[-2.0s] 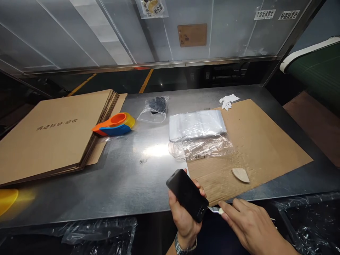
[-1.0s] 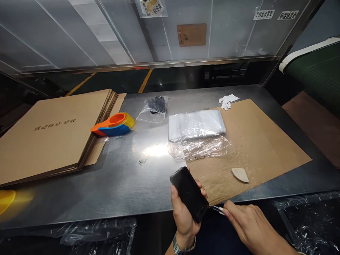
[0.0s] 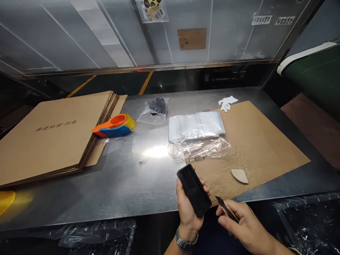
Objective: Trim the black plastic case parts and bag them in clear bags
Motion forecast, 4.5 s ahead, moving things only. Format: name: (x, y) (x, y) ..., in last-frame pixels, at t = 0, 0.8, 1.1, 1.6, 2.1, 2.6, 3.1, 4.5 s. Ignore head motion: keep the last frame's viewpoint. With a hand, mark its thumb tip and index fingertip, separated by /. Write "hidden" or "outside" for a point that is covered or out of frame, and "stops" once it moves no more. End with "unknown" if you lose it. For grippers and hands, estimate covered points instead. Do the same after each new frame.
black plastic case: (194, 190) (203, 193) (209, 198) (217, 210) (221, 222) (219, 216) hidden (213, 204)
metal trimming knife: (228, 211) (219, 210) (217, 213) (225, 201) (233, 190) (234, 191) (228, 197) (240, 198)
left hand: (182, 178)/(193, 169) (196, 178)/(210, 185) (201, 181)/(216, 193) (209, 188)/(228, 213) (214, 195)/(236, 231) (210, 192)/(230, 207) unknown
right hand: (217, 217)/(217, 219) (210, 213)/(214, 216) (210, 221)/(219, 220) (215, 206)/(224, 213) (221, 192)/(232, 202) (225, 195)/(227, 198) (216, 213)/(216, 198) (241, 205)/(228, 190)

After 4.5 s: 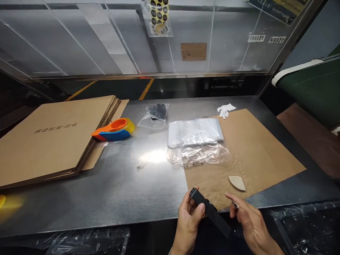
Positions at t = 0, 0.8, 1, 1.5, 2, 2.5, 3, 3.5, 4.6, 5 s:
black plastic case: (210, 212) (216, 222) (217, 222) (218, 222) (217, 224) (212, 195) (211, 192) (209, 189) stops
metal trimming knife: (236, 205) (220, 208) (220, 206) (224, 212) (224, 205) (249, 168) (253, 172) stops
clear plastic bag: hidden hidden hidden hidden hidden hidden hidden (200, 154) (212, 180) (204, 176)
left hand: (203, 201)/(198, 188) (212, 210)/(205, 195) (213, 212)/(207, 196) (213, 209)/(208, 198) (213, 213)/(208, 197) (200, 192)/(206, 196) unknown
right hand: (238, 212)/(225, 197) (223, 211)/(215, 205) (222, 208)/(218, 209) (225, 215)/(219, 215) (225, 210)/(220, 210) (248, 168)/(247, 167) (201, 162)/(199, 164) (192, 159)/(193, 160) (211, 185)/(217, 190) (211, 182)/(216, 186)

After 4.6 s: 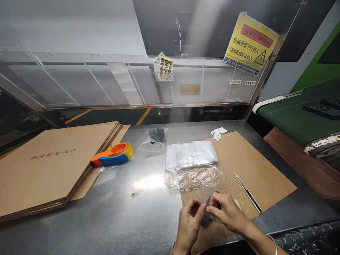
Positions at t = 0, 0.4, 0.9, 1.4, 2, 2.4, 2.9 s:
black plastic case: (208, 215) (208, 215) (210, 208) (232, 207) (211, 225) (208, 216) (191, 223)
clear plastic bag: (208, 202) (200, 198) (189, 193) (189, 190) (196, 197) (202, 207) (189, 222)
left hand: (204, 203)/(203, 209) (201, 207)/(201, 199) (182, 203)/(185, 198) (187, 204)/(189, 204) (194, 211)/(197, 207) (202, 226)/(207, 220) (179, 223)/(186, 215)
right hand: (207, 207)/(213, 212) (207, 204)/(212, 208) (208, 213)/(215, 227) (228, 218)/(220, 227) (216, 223)/(222, 238) (216, 218)/(213, 214) (195, 209)/(200, 219)

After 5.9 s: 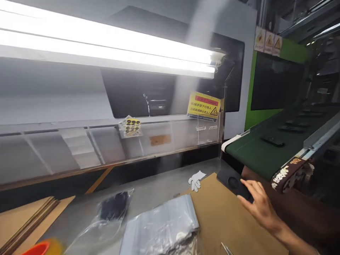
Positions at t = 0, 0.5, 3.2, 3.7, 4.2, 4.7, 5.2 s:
black plastic case: (235, 184) outside outside outside outside outside outside
right hand: (240, 192)/(240, 179) outside outside outside outside outside outside

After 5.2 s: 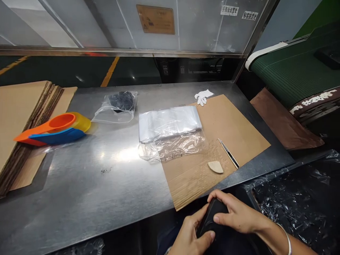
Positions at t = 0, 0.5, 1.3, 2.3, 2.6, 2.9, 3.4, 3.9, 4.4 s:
black plastic case: (212, 222) (212, 220) (208, 211) (190, 195) (188, 195) (187, 195) (187, 195) (188, 194) (194, 197)
left hand: (213, 234)/(212, 202) (213, 230)/(208, 200) (207, 216)/(207, 194) (190, 194)/(180, 183) (187, 195)/(176, 183) (186, 194)/(177, 183) (187, 192)/(178, 182) (187, 191)/(178, 181) (194, 194)/(187, 182)
right hand: (213, 220)/(210, 205) (211, 204)/(209, 201) (217, 178)/(207, 184) (205, 187)/(200, 177) (199, 195)/(193, 186) (199, 197)/(191, 188) (198, 202)/(190, 190) (198, 200)/(191, 189) (204, 184)/(199, 173)

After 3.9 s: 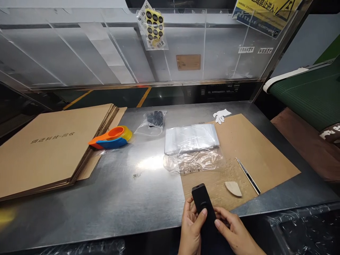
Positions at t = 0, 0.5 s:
black plastic case: (205, 211) (211, 216)
left hand: (205, 207)/(196, 196) (211, 212)/(204, 198)
right hand: (215, 220)/(208, 207) (222, 204)/(216, 191)

